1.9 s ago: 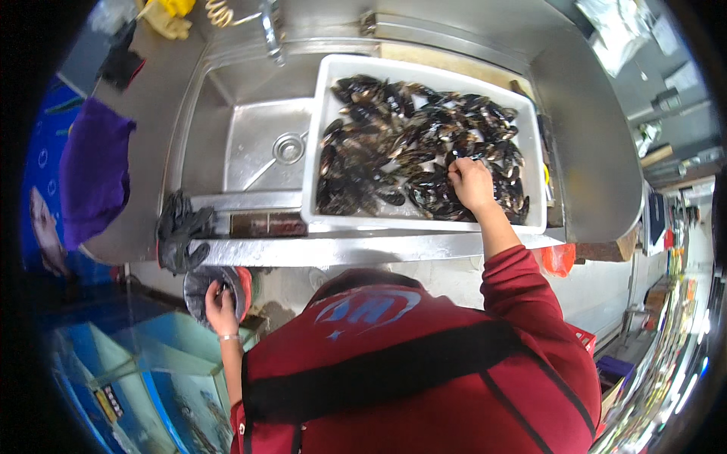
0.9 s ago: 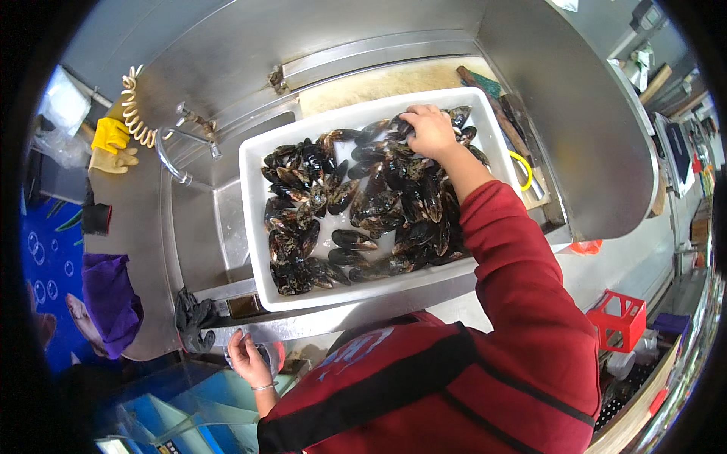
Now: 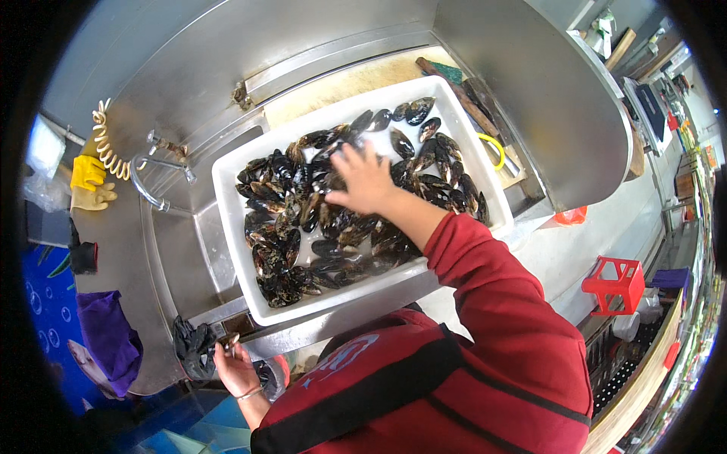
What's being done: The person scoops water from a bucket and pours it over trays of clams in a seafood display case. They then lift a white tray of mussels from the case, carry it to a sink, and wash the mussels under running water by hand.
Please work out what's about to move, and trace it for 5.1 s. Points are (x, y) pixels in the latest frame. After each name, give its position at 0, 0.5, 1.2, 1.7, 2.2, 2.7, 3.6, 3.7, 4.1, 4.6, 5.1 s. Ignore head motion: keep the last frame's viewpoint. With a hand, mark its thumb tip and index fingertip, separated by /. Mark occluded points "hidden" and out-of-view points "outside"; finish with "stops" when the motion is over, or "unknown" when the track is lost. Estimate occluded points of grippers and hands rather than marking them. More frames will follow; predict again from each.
white tray of mussels: (359, 199) (359, 199) (359, 199) (359, 199) (359, 199) (370, 207) (369, 202) (372, 205) (344, 185) (352, 187) (350, 193)
curved chrome faucet spout: (141, 185) (141, 185) (141, 185) (141, 185) (141, 185) (141, 185) (141, 185) (171, 207) (178, 171) (200, 176) (200, 176)
chrome faucet lever: (187, 173) (187, 173) (187, 173) (187, 173) (187, 173) (187, 173) (187, 173) (187, 173) (187, 173) (236, 170) (236, 173)
dark mussel: (231, 343) (229, 369) (227, 319) (226, 298) (234, 391) hidden hidden hidden hidden hidden hidden
dark mussel: (419, 110) (408, 117) (233, 312) (234, 293) (238, 389) hidden hidden hidden hidden hidden hidden
left hand: (215, 345)/(220, 341) (222, 371)/(224, 366) (225, 322)/(218, 312) (228, 298)/(221, 288) (219, 386)/(226, 385) (260, 401)/(265, 399) (245, 192)/(220, 179) (273, 175)/(247, 156) (272, 165)/(253, 141) (253, 170)/(242, 173) (258, 163)/(269, 166)
right hand: (331, 189)/(341, 150) (416, 128)/(414, 113) (391, 166)/(388, 153) (340, 224)/(345, 180) (418, 265)/(423, 232) (460, 241)/(462, 217) (466, 225)/(461, 219) (470, 226)/(465, 221) (452, 206)/(444, 200) (465, 213)/(456, 204) (476, 222)/(465, 212)

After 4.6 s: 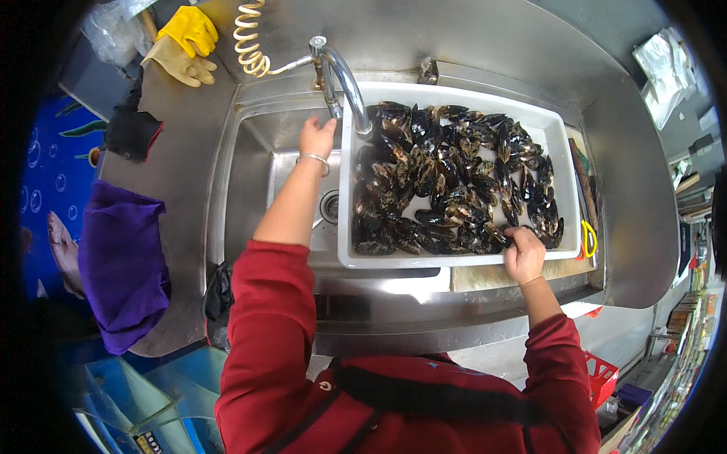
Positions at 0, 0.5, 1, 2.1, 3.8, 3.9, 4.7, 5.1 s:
white tray of mussels: (457, 178) (456, 186) (459, 182) (548, 65) hidden (584, 24) (427, 166) (416, 198)
chrome faucet lever: (334, 108) (333, 111) (339, 110) hidden hidden hidden (297, 87) (297, 87)
dark mussel: hidden hidden hidden (377, 370) (355, 358) (323, 354) hidden hidden
left hand: (332, 118)/(316, 116) (339, 114)/(346, 122) (342, 115)/(355, 118) (404, 380)/(400, 380) (364, 355)/(370, 358) (328, 350)/(334, 352) (330, 203)/(326, 182) (326, 253)/(317, 224)
right hand: (514, 245)/(510, 234) (521, 256)/(516, 244) (529, 254)/(522, 242) (613, 139)/(609, 130) (613, 188)/(612, 179) (622, 189)/(620, 180) (480, 221)/(484, 225) (399, 159)/(423, 142)

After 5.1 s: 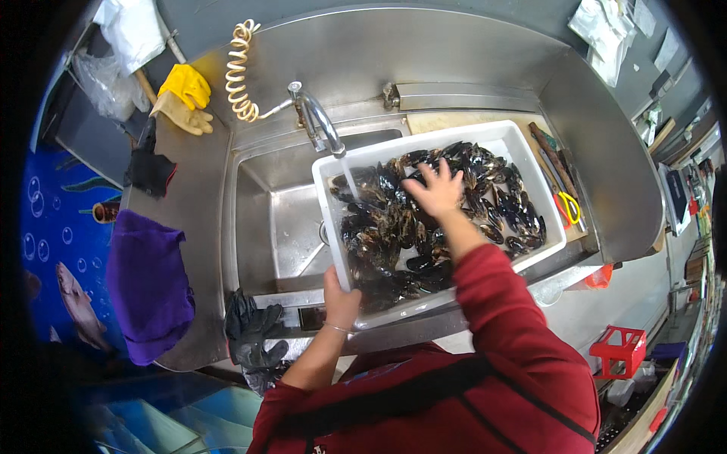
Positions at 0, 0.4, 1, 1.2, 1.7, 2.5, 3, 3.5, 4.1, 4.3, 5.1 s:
white tray of mussels: (434, 221) (432, 217) (437, 199) (449, 195) (449, 195) (449, 195) (449, 195) (449, 195) (449, 195) (449, 195) (447, 213)
left hand: (354, 288)/(341, 262) (342, 294)/(329, 267) (322, 263)/(310, 240) (359, 269)/(339, 228) (373, 290)/(374, 238) (369, 285)/(352, 237) (354, 206)/(339, 166) (372, 229)/(359, 200) (409, 238)/(386, 201) (416, 264)/(401, 229) (339, 278)/(335, 255)
right hand: (409, 189)/(426, 169) (429, 251)/(435, 218) (386, 268)/(379, 232) (440, 257)/(441, 216) (434, 263)/(433, 224) (453, 245)/(461, 205) (467, 143)/(483, 131) (409, 255)/(397, 213) (455, 236)/(461, 196) (462, 197)/(478, 170) (419, 287)/(411, 254)

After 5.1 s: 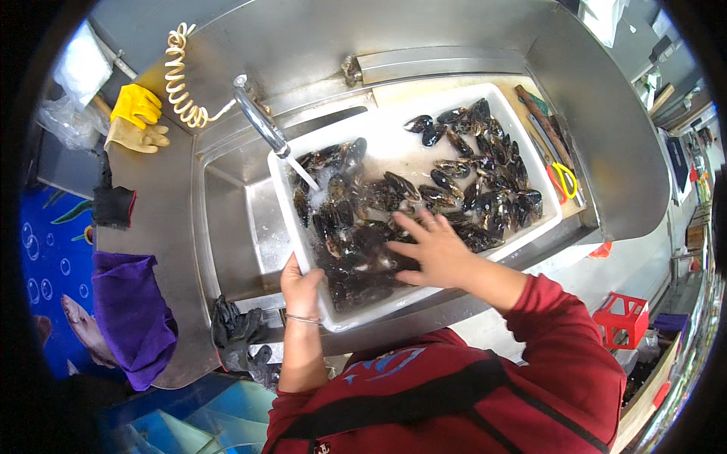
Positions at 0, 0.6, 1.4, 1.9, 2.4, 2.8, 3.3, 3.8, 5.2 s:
white tray of mussels: (415, 204) (411, 195) (405, 188) (402, 190) (401, 182) (397, 182) (398, 193) (414, 198) (410, 200)
left hand: (319, 270)/(313, 247) (308, 267)/(304, 245) (295, 271)/(288, 247) (296, 264)/(289, 241) (291, 261)/(285, 237) (290, 259)/(284, 237) (295, 271)/(287, 248) (313, 269)/(306, 248) (311, 275)/(302, 246)
right hand: (399, 274)/(389, 240) (343, 203)/(365, 156) (401, 149)/(421, 116) (447, 214)/(474, 162) (416, 253)/(422, 194) (436, 208)/(445, 169) (453, 152)/(462, 140) (356, 205)/(378, 161) (459, 165)/(464, 143)

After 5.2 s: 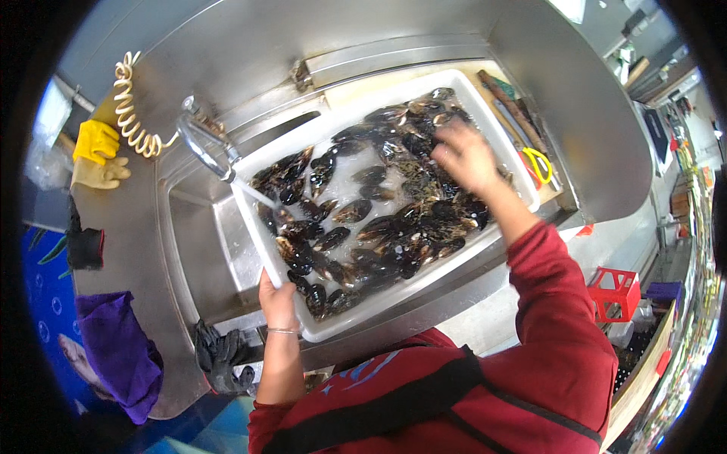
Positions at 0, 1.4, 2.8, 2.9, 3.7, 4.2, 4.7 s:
white tray of mussels: (381, 202) (374, 186) (385, 199) (391, 199) (398, 204) stops
large black mussel: hidden hidden hidden hidden (377, 197) (330, 253) (301, 298)
left hand: (289, 287)/(277, 257) (270, 277)/(260, 248) (297, 278)/(284, 251) (301, 271)/(289, 244) (337, 249)/(309, 222) (341, 262)/(311, 239) (321, 307)/(285, 288)
right hand: (430, 160)/(435, 136) (378, 161)/(410, 122) (421, 210)/(415, 179) (420, 174)/(423, 149) (376, 215)/(365, 185) (350, 263)/(331, 232) (373, 225)/(357, 188)

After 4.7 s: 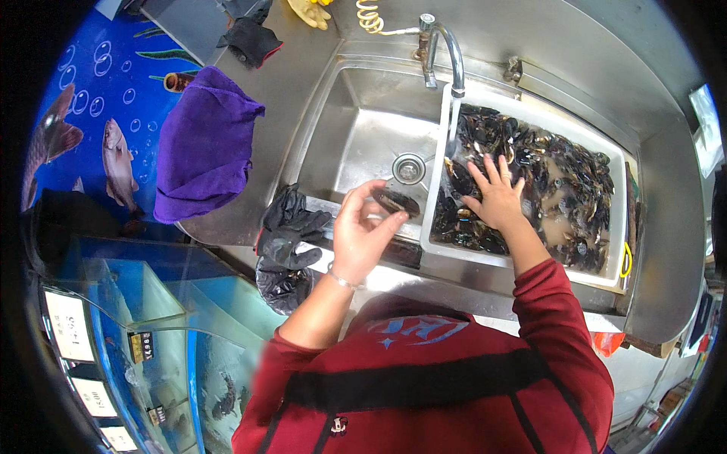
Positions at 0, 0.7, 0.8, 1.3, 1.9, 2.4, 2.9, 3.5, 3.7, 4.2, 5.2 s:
large black mussel: (395, 202) (482, 398) (418, 390) (241, 283) hidden hidden hidden hidden hidden hidden hidden
left hand: (405, 221)/(388, 185) (455, 428)/(415, 375) (408, 404)/(357, 308) (246, 279)/(227, 277) (336, 211)/(335, 193) (456, 232)/(459, 184) (455, 142)/(459, 111) (440, 225)/(455, 191) (417, 206)/(425, 160) (459, 211)/(471, 163) (436, 229)/(446, 192)
right hand: (467, 202)/(474, 165) (488, 206)/(490, 169) (493, 207)/(496, 171) (480, 184)/(501, 160) (524, 215)/(545, 193) (495, 145)/(524, 135) (475, 238)/(486, 194) (489, 136)/(516, 121) (442, 188)/(454, 159) (509, 185)/(544, 165) (543, 167)/(571, 158)

